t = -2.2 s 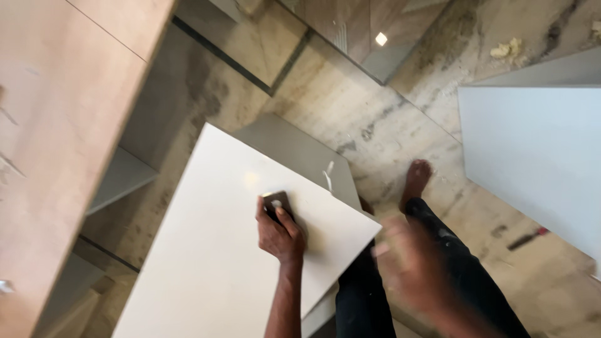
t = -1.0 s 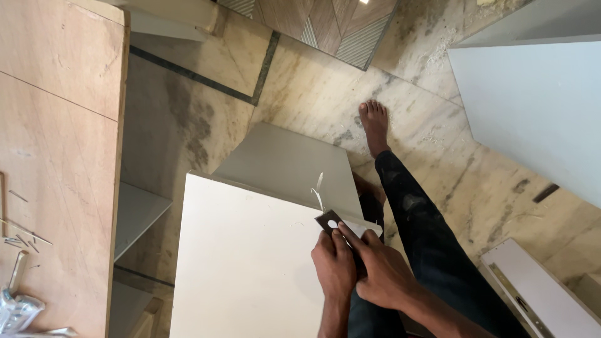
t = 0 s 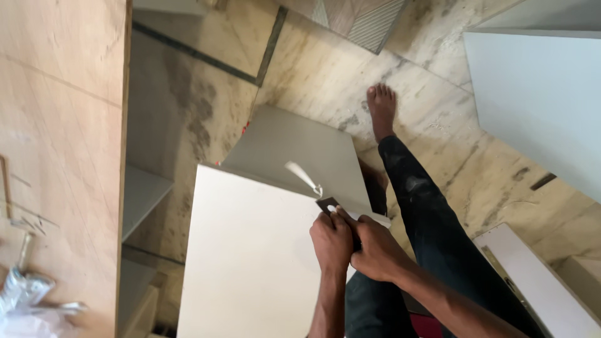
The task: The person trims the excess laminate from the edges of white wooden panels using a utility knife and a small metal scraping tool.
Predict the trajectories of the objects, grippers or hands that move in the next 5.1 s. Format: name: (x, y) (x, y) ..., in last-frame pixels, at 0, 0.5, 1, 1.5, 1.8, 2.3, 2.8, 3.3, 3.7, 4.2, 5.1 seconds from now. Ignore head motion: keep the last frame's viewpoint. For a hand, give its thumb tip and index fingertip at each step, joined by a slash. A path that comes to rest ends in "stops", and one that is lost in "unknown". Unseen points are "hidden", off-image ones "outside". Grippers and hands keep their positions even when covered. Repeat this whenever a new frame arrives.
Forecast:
flat slotted metal scraper blade: (342, 221) (333, 221) (326, 211) (319, 210) (313, 207) (299, 194) (297, 203) (313, 211) (310, 212) (305, 208) (294, 201)
left hand: (336, 213)/(338, 227) (324, 210)/(327, 222) (320, 205)/(324, 219) (310, 204)/(315, 218) (308, 199)/(311, 215) (293, 188)/(298, 202) (290, 190)/(295, 203) (304, 204)/(314, 219) (300, 204)/(310, 218) (296, 200)/(305, 215) (287, 193)/(293, 203)
right hand: (361, 256)/(349, 228) (350, 250)/(334, 212) (345, 246)/(335, 227) (337, 241)/(318, 210) (330, 237)/(321, 221) (320, 223)/(310, 211) (315, 224)/(298, 201) (338, 237)/(309, 202) (331, 239)/(306, 210) (327, 236)/(302, 198) (313, 224)/(299, 208)

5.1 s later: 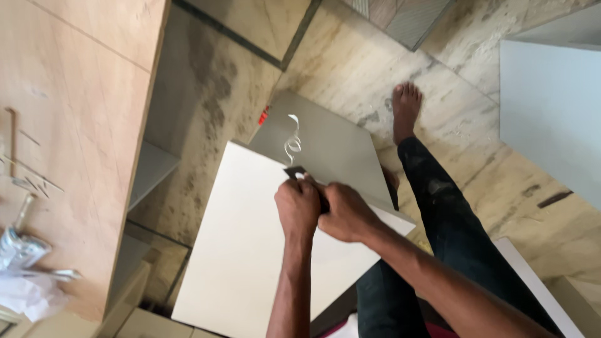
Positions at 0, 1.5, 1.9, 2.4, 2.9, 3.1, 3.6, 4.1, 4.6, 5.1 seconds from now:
flat slotted metal scraper blade: (309, 188) (283, 162) (278, 166) (274, 157) (276, 165) (273, 159) (267, 150) (382, 141) (391, 165) (332, 229)
left hand: (302, 179)/(306, 191) (283, 156)/(287, 168) (277, 156)/(282, 171) (273, 152)/(279, 168) (274, 158)/(284, 177) (273, 152)/(280, 170) (271, 144)/(274, 161) (251, 174)/(263, 147) (313, 183)/(323, 169) (297, 205)/(297, 176)
right hand: (327, 214)/(313, 196) (304, 190)/(292, 170) (303, 193)/(282, 160) (300, 186)/(284, 169) (308, 190)/(276, 154) (302, 186)/(275, 155) (290, 181)/(279, 163) (399, 169)/(381, 127) (412, 201)/(393, 151) (359, 245)/(344, 215)

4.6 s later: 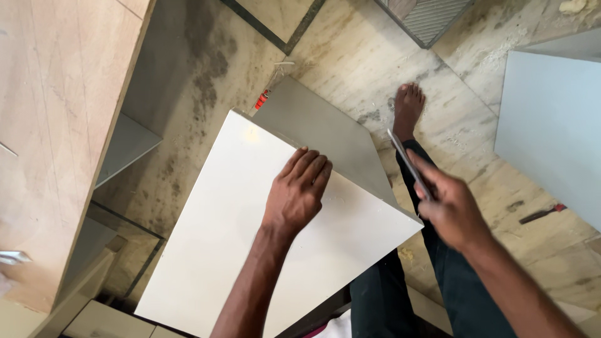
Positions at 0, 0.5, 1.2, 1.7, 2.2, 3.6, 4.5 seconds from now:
flat slotted metal scraper blade: (410, 165) (329, 229) (317, 251) (299, 233) stops
small blue and red hand plane: hidden hidden outside hidden hidden (435, 205) (385, 178)
left hand: (315, 176)/(329, 162) (294, 198)/(300, 165) (344, 215)/(316, 198) (323, 225)/(299, 209) (348, 178)/(320, 161) (347, 181)/(315, 167) (344, 185)/(312, 166)
right hand: (421, 208)/(407, 152) (351, 250)/(341, 215) (438, 228)/(447, 194) (463, 221)/(451, 193) (537, 217)/(524, 191) (426, 209)/(413, 178) (387, 189)/(377, 158)

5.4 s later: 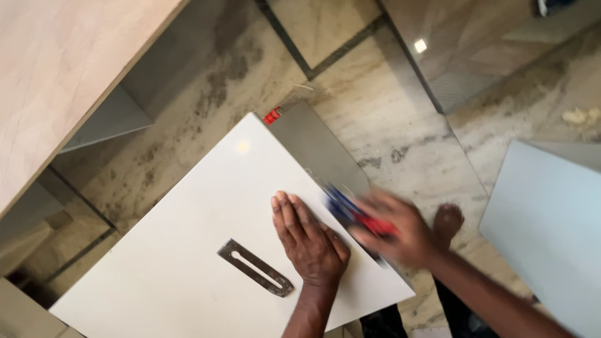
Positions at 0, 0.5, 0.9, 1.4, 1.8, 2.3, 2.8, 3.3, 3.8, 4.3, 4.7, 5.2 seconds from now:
small blue and red hand plane: (359, 221) (348, 204) (301, 148) (296, 142) (294, 135) (290, 144) (435, 236) (427, 270) (389, 275) (395, 274) (355, 227) (319, 188)
left hand: (318, 221)/(288, 193) (322, 224)/(292, 194) (328, 229)/(297, 198) (332, 233)/(300, 201) (332, 231)/(299, 200) (329, 232)/(297, 201) (311, 221)/(308, 192) (341, 232)/(352, 234) (316, 217)/(304, 183) (312, 215)/(295, 183) (312, 214)/(292, 182) (311, 214)/(289, 183)
right hand: (351, 228)/(350, 192) (340, 213)/(340, 178) (308, 168)/(307, 138) (297, 158)/(299, 124) (293, 144)/(295, 117) (291, 155)/(295, 125) (434, 231)/(430, 217) (430, 273)/(426, 248) (384, 292)/(383, 254) (384, 281)/(384, 243) (354, 242)/(353, 207) (324, 209)/(322, 169)

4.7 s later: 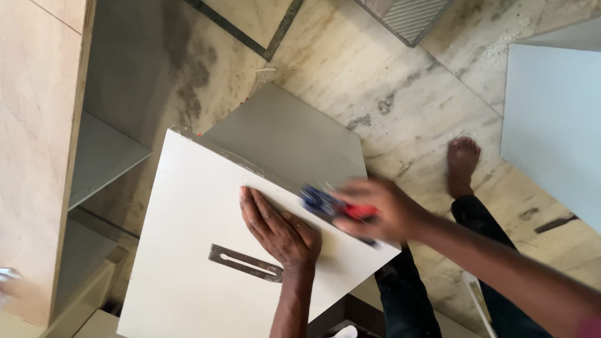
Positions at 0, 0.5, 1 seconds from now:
small blue and red hand plane: (339, 212) (288, 186) (262, 170)
right hand: (342, 227)/(334, 193) (295, 204)/(289, 167) (265, 185)/(267, 151)

